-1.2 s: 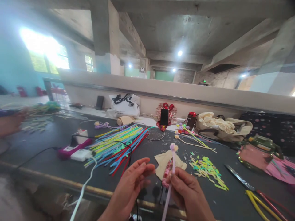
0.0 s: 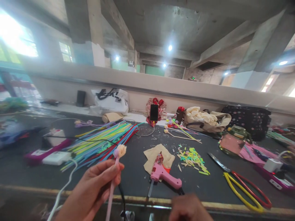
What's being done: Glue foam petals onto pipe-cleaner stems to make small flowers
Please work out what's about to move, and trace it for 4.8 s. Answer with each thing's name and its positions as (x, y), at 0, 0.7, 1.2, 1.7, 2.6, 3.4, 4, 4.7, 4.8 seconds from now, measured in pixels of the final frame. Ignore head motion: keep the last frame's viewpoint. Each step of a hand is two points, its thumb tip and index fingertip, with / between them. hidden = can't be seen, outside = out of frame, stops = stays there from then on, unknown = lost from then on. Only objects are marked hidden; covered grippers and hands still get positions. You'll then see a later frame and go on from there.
small flower on lilac pipe-cleaner stem: (116, 167) (130, 167) (131, 167) (139, 165) (144, 166) stops
left hand: (123, 167)/(121, 169) (135, 165)/(133, 170) (137, 164)/(135, 170) (145, 161)/(142, 169) (151, 159)/(147, 167) (150, 160)/(147, 168) stops
right hand: outside (215, 172)/(215, 185) (215, 170)/(207, 171) unknown

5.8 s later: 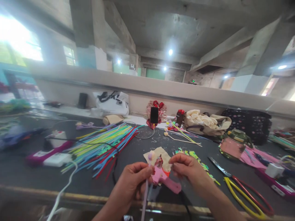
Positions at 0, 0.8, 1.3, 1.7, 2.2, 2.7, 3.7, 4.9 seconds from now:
small flower on lilac pipe-cleaner stem: (148, 173) (144, 177) (144, 177) (144, 176) (137, 173) (144, 169) (145, 172) (141, 163)
pink hot glue gun: (161, 177) (161, 177) (161, 177) (161, 177) (161, 177) (163, 174) (170, 168) (162, 164)
beige paper sheet: (159, 158) (159, 158) (159, 158) (159, 158) (159, 158) (159, 158) (159, 169) (144, 172)
small pale petal piece: hidden (151, 176) (151, 176) (151, 173) (144, 165) hidden hidden hidden
left hand: (154, 168)/(152, 177) (150, 173)/(147, 186) (151, 172)/(145, 183) (152, 170)/(145, 181) (142, 164)/(139, 175) (148, 161)/(147, 168) (152, 164)/(151, 168) (143, 155)/(144, 160)
right hand: (171, 166)/(170, 165) (153, 175)/(153, 180) (153, 176)/(153, 179) (152, 172)/(154, 178) (168, 187)/(167, 177) (168, 181)/(167, 176) (175, 174)/(172, 173) (163, 174)/(154, 173)

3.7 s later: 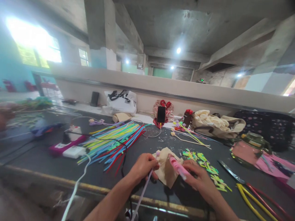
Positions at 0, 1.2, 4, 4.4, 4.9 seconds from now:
small flower on lilac pipe-cleaner stem: (152, 169) (149, 160) (149, 161) (147, 162) (154, 168)
pink hot glue gun: (178, 168) (171, 163) hidden (169, 175) (174, 181)
beige paper sheet: (167, 168) (162, 162) stops
left hand: (159, 163)/(158, 167) (151, 153)/(152, 157) (152, 153)/(152, 159) (151, 156)/(152, 162) (158, 165)/(158, 175)
right hand: (183, 175)/(180, 173) (171, 173)/(162, 172) unknown

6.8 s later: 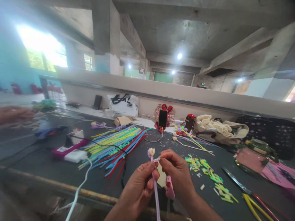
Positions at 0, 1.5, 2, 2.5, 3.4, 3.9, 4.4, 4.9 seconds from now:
small flower on lilac pipe-cleaner stem: (153, 169) (157, 178) (157, 178) (157, 178) (155, 175) (154, 171) stops
left hand: (158, 162)/(158, 168) (162, 173)/(162, 187) (163, 173)/(163, 184) (162, 173)/(164, 182) (161, 170)/(161, 181) (159, 166)/(159, 180) (159, 168)/(159, 179) (158, 169)/(159, 180)
right hand: (160, 161)/(160, 164) (163, 162)/(163, 165) (163, 161)/(162, 165) (164, 161)/(162, 165) (169, 156)/(164, 152) (160, 166)/(159, 169) (158, 166)/(157, 172) (159, 164)/(157, 171)

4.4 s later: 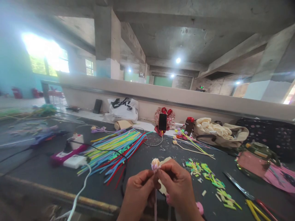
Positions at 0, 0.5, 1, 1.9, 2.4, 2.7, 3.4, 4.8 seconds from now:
small flower on lilac pipe-cleaner stem: (155, 177) (154, 177) (153, 176) (153, 181) (154, 181) (152, 180) (146, 179) (149, 184)
left hand: (159, 173)/(159, 185) (159, 175)/(159, 185) (157, 171)/(156, 186) (158, 175)/(155, 193) (159, 175)/(154, 196) (156, 175)/(154, 193) (149, 174)/(152, 180) (155, 178)/(152, 196)
right hand: (159, 171)/(158, 178) (159, 169)/(157, 176) (159, 173)/(154, 173) (157, 174)/(161, 157) (159, 172)/(160, 162) (160, 174)/(160, 161) (169, 169)/(165, 169) (160, 163)/(152, 162)

